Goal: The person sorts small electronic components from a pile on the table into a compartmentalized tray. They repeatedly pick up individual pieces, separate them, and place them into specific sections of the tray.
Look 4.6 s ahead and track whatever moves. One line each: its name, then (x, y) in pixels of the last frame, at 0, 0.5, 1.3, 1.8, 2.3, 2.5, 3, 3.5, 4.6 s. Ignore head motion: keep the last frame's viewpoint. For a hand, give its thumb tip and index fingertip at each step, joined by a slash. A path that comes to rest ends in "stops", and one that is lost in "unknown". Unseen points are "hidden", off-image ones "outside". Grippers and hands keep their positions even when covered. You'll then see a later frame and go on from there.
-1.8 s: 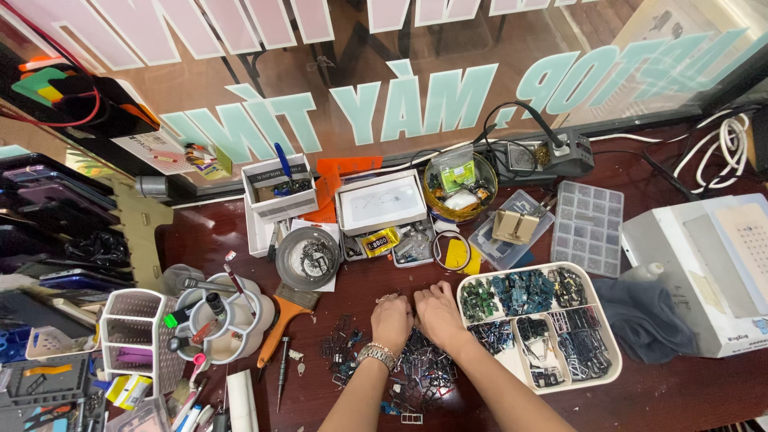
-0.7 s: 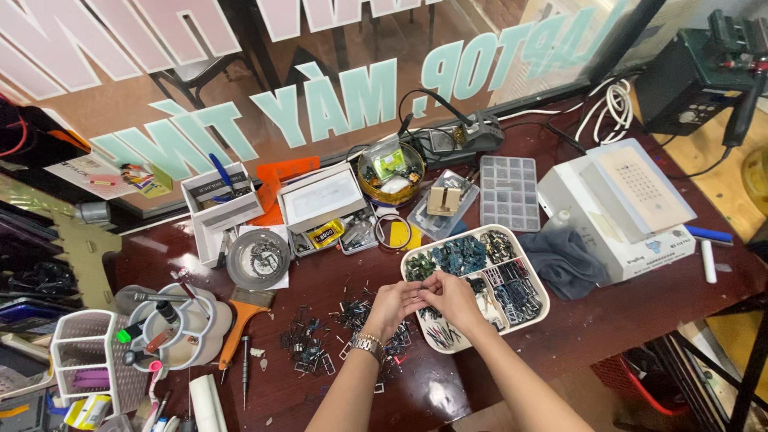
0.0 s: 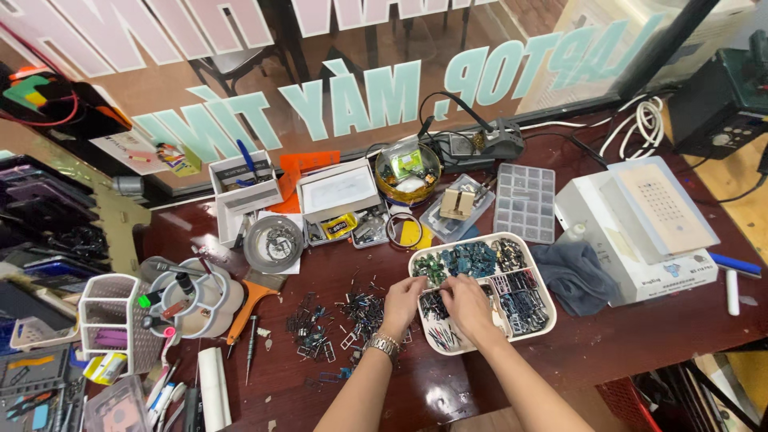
thin phone button strips: hidden hidden hidden hidden (343, 281) (353, 282) (426, 295) (420, 296) hidden
left hand: (420, 281)/(423, 281) (355, 289)/(352, 285) (359, 281)/(359, 273) (346, 280)/(344, 280) (338, 284)/(344, 285) (348, 285)/(354, 286) (423, 295)/(425, 298) (416, 296)/(418, 300) (341, 276)/(336, 275)
right hand: (443, 294)/(444, 288) (380, 289)/(381, 279) (373, 274)/(378, 270) (364, 275)/(369, 271) (361, 281)/(360, 273) (363, 282)/(369, 278) (439, 292)/(443, 290) (433, 299)/(434, 293) (371, 255)/(372, 251)

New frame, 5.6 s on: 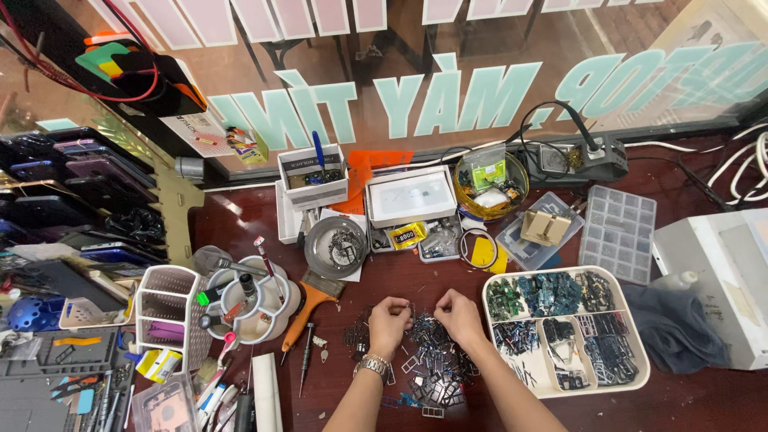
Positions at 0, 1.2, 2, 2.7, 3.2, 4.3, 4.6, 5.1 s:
small dark SIM tray: hidden (493, 319) (502, 329) (609, 343) (623, 346) hidden hidden hidden
left hand: (408, 309)/(407, 305) (480, 319)/(481, 317) (499, 323)/(497, 321) (593, 348)/(593, 341) (607, 350)/(602, 335) (377, 327)/(373, 324) (354, 325)/(349, 319) (357, 322)/(349, 318)
right hand: (436, 311)/(441, 308) (504, 326)/(503, 321) (510, 332)/(506, 329) (614, 347)/(619, 342) (627, 349)/(632, 343) (425, 338)/(426, 331) (390, 326)/(391, 319) (374, 314)/(372, 303)

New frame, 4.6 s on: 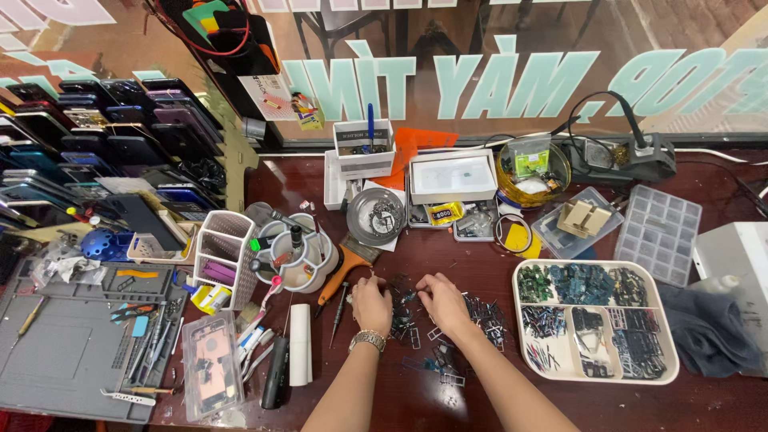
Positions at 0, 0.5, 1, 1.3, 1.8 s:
small black phone component: hidden hidden (420, 274) (446, 277) (491, 289)
left hand: (386, 291)/(382, 285) (388, 290)/(381, 285) (408, 278)/(411, 276) (438, 278)/(441, 268) (483, 286)/(487, 280)
right hand: (421, 295)/(422, 288) (406, 283)/(405, 272) (428, 276)/(430, 271) (452, 284)/(452, 279) (498, 295)/(496, 290)

